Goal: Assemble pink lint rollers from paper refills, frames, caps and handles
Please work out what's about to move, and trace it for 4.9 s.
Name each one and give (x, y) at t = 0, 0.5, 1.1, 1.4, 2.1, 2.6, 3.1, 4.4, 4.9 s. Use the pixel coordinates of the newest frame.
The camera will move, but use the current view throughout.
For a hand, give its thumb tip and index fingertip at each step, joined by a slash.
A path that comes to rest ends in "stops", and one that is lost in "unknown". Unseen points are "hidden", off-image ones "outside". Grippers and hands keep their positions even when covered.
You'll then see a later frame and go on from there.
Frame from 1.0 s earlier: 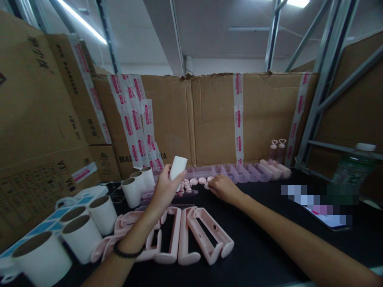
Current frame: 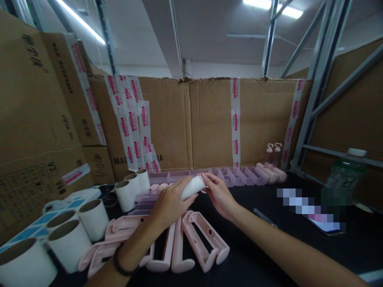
white paper refill roll: (193, 187) (193, 185) (168, 181) (170, 179) (182, 183) (194, 193) (197, 197) (180, 185) (199, 192)
pink round end cap: (202, 183) (200, 178) (159, 171) (162, 172) (168, 176) (188, 176) hidden (173, 172) (189, 179)
pink round end cap: hidden hidden (208, 182) (207, 182) (199, 187) (200, 212) (201, 215) (185, 198) (208, 206)
pink roller frame: (211, 236) (211, 236) (211, 236) (211, 236) (211, 236) (211, 236) (211, 236) (222, 196) (215, 192)
left hand: (194, 195)/(196, 180) (197, 191)/(195, 173) (170, 168)/(163, 170) (174, 168)/(165, 171) (185, 175)/(176, 173) (199, 184)/(195, 178) (202, 185)/(200, 178) (180, 173)/(177, 173) (199, 183)/(193, 181)
right hand: (202, 176)/(199, 177) (202, 172)/(195, 172) (209, 194)/(205, 195) (206, 189)/(206, 190) (194, 194)/(201, 184) (194, 227)/(193, 171) (191, 230)/(189, 174) (208, 187)/(211, 189) (204, 176)/(199, 179)

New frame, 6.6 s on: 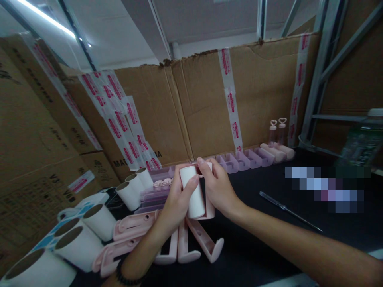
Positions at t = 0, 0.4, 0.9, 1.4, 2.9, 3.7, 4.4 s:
white paper refill roll: (193, 192) (192, 193) (194, 197) (157, 179) (167, 191) (166, 190) (202, 209)
pink roller frame: (209, 191) (207, 192) (206, 195) (167, 175) (177, 187) (178, 184) (202, 195)
translucent purple handle: hidden hidden hidden hidden (197, 176) (197, 171) (184, 172)
left hand: (197, 175)/(194, 170) (198, 178)/(196, 170) (200, 185)/(193, 163) (152, 164)/(167, 161) (174, 172)/(173, 175) (171, 169)/(173, 176) (203, 187)/(201, 191)
right hand: (199, 160)/(198, 171) (199, 160)/(198, 171) (209, 162)/(197, 169) (193, 161)/(189, 163) (191, 180)/(199, 176) (188, 175)/(198, 173) (181, 173)/(184, 165)

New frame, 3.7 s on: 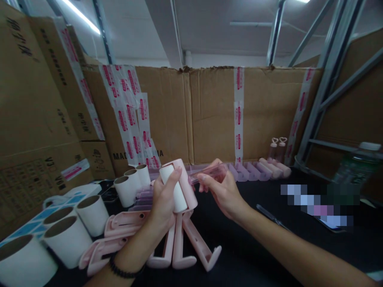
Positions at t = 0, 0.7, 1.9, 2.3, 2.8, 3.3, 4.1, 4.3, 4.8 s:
white paper refill roll: (174, 189) (205, 213) (157, 183) (155, 189) (152, 196) (153, 204) (172, 220) (187, 205) (186, 202)
pink roller frame: (186, 184) (206, 199) (165, 172) (172, 213) hidden hidden (178, 210) (186, 193) (183, 188)
translucent purple handle: (208, 174) (192, 173) (135, 157) (174, 168) (193, 185) (201, 192) (173, 173) (171, 173) (169, 172)
pink heart-loop cap: hidden hidden (188, 183) (194, 153) (198, 180) (204, 190) (175, 153) (159, 150) (154, 150)
left hand: (182, 169)/(180, 176) (209, 191)/(205, 195) (152, 158)/(151, 164) (183, 171)/(183, 177) (200, 191)/(200, 189) (209, 201)/(204, 196) (179, 169)/(180, 175) (177, 161)/(172, 160) (176, 158)/(168, 160)
right hand: (200, 177)/(207, 177) (192, 174)/(194, 167) (186, 188)/(190, 187) (197, 152)/(203, 155) (194, 175)/(204, 188) (200, 179)/(212, 195) (242, 146)/(242, 153) (263, 166)/(262, 164) (273, 169)/(275, 169)

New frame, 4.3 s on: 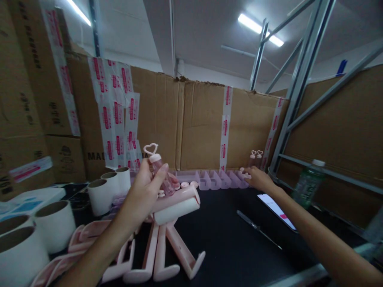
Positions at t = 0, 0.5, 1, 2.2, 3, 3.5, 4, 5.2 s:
white paper refill roll: (177, 210) (176, 207) (176, 203) (178, 199) (179, 222) hidden hidden hidden
pink roller frame: (176, 198) (174, 193) (173, 189) (168, 192) (177, 204) (257, 168) (245, 176) (241, 179)
translucent purple handle: (163, 177) (160, 176) (155, 176) (148, 180) (166, 182) (259, 153) (245, 164) (244, 166)
pink heart-loop cap: (153, 153) (147, 152) (138, 154) (123, 163) (156, 155) (261, 137) (246, 153) (245, 156)
translucent purple roller cover: hidden (249, 177) (213, 218) (194, 208) (181, 219) (255, 175) (244, 182) (239, 184)
left hand: (170, 166)/(164, 164) (169, 162)/(160, 164) (159, 162)/(153, 166) (149, 164)/(143, 169) (174, 169)/(171, 171) (160, 165)/(158, 165) (160, 166)/(156, 166) (147, 165)/(148, 168)
right hand: (244, 175)/(243, 174) (252, 178)/(254, 178) (228, 230)/(228, 233) (197, 190)/(200, 181) (183, 216)/(184, 188) (257, 170)/(264, 171) (243, 180)/(250, 177) (204, 187)/(201, 190)

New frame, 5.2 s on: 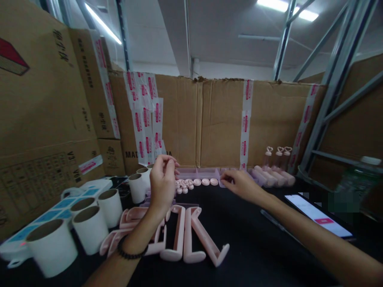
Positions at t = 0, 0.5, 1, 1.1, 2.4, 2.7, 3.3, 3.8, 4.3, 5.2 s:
white paper refill roll: (83, 207) (83, 207) (98, 189) (161, 160) (164, 167) (168, 169) (197, 181) (186, 175) (176, 171) (175, 174)
pink round end cap: (214, 182) (214, 182) (214, 182) (214, 182) (205, 183) (205, 182) (208, 174) (187, 158) (172, 159) (172, 161)
pink round end cap: (205, 182) (205, 182) (205, 182) (205, 182) (205, 182) (205, 182) (205, 182) (205, 182) (208, 181) (195, 201)
right hand: (225, 181)/(222, 184) (118, 205)/(109, 203) (115, 162)/(121, 169) (167, 135)/(169, 145) (205, 182)/(206, 179) (204, 180)/(206, 182) (207, 171)/(203, 173) (207, 176)/(203, 176) (207, 187)/(206, 184) (198, 205)/(195, 204)

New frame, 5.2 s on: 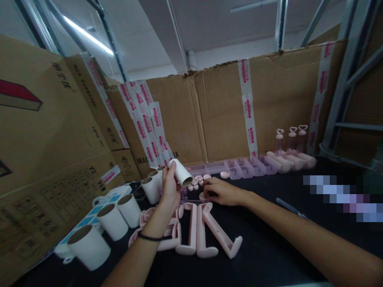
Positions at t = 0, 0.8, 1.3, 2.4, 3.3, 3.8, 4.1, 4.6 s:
white paper refill roll: (181, 173) (191, 171) (194, 171) (204, 181) (179, 179) (184, 179) (191, 181) (207, 184)
pink round end cap: (173, 163) (178, 166) (183, 166) (203, 164) hidden hidden hidden hidden
pink round end cap: (203, 196) (207, 176) (206, 176) (204, 197) (186, 187) (191, 190) (196, 195) (212, 202)
pink roller frame: (220, 232) (220, 232) (220, 232) (220, 232) (227, 220) (229, 174) (230, 177) (223, 184)
left hand: (178, 162)/(177, 163) (190, 164)/(183, 165) (193, 165)/(189, 165) (205, 169)/(205, 167) (173, 168)/(177, 169) (179, 169)/(183, 170) (189, 169)/(189, 169) (205, 171)/(200, 170)
right hand: (209, 200)/(206, 199) (206, 180)/(210, 170) (212, 176)/(208, 176) (201, 202)/(203, 157) (220, 217)/(224, 217) (224, 168)/(223, 166) (218, 166)/(222, 169) (214, 168)/(212, 173)

